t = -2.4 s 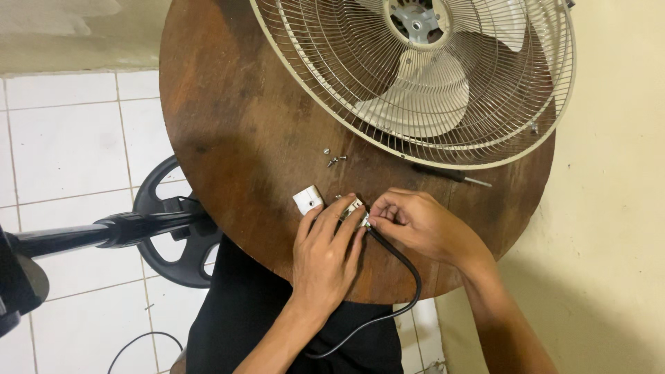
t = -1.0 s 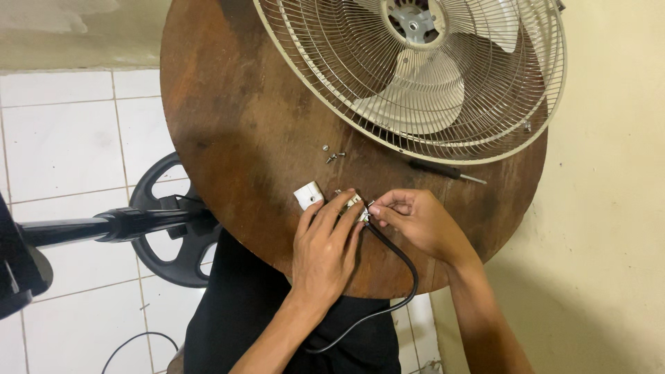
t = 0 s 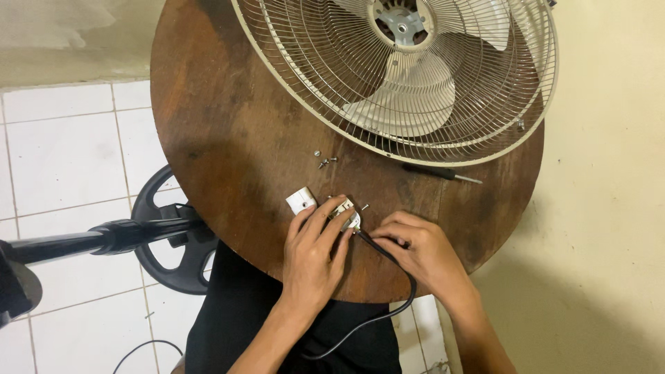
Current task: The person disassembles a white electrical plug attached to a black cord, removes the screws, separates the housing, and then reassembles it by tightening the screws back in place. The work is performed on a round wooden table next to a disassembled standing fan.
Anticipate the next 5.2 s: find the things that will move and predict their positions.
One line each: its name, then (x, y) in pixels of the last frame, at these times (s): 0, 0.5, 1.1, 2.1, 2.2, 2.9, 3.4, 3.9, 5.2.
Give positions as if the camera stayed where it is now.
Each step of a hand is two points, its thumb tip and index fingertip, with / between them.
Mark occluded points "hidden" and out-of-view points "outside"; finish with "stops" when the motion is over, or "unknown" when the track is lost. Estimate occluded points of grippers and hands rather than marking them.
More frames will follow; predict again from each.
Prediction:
black-handled screwdriver: (439, 172) (439, 172) (439, 172) (439, 172) (439, 172) (439, 172) (428, 173) (486, 226) (404, 208)
right hand: (376, 244)/(375, 232) (370, 231)/(370, 226) (362, 221)/(364, 222) (358, 217)/(360, 222) (357, 216)/(359, 219) (370, 211)/(370, 213) (416, 178)/(423, 156) (498, 225)/(516, 214) (411, 209)/(428, 195)

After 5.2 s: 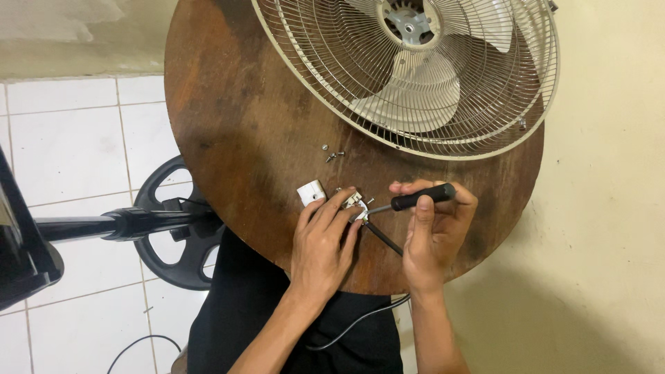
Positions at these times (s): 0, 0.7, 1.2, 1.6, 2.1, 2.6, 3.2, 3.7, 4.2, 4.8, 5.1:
black-handled screwdriver: (414, 199) (424, 205) (393, 221) (413, 220) (408, 219) (396, 212) (393, 211) (394, 209) (389, 208) (391, 202) (391, 202)
right hand: (422, 200)/(438, 187) (426, 206)/(443, 191) (374, 225)/(376, 215) (385, 219)/(392, 217) (380, 225)/(377, 216) (371, 218)/(370, 211) (366, 216)/(366, 208) (367, 218)/(368, 212) (366, 216)/(366, 210) (367, 211)/(367, 208) (368, 211)/(367, 209)

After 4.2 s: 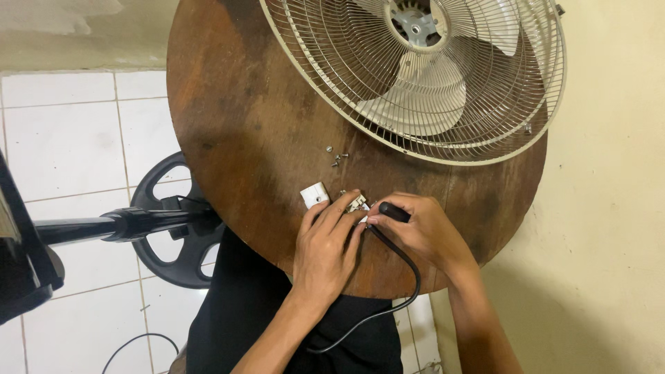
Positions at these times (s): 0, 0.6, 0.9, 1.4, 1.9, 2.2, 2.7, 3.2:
right hand: (371, 220)/(372, 213) (372, 214)/(372, 212) (373, 215)/(372, 212) (374, 217)/(372, 213) (377, 219)/(373, 212) (385, 218)/(385, 206) (380, 209)/(383, 200) (380, 216)/(378, 211)

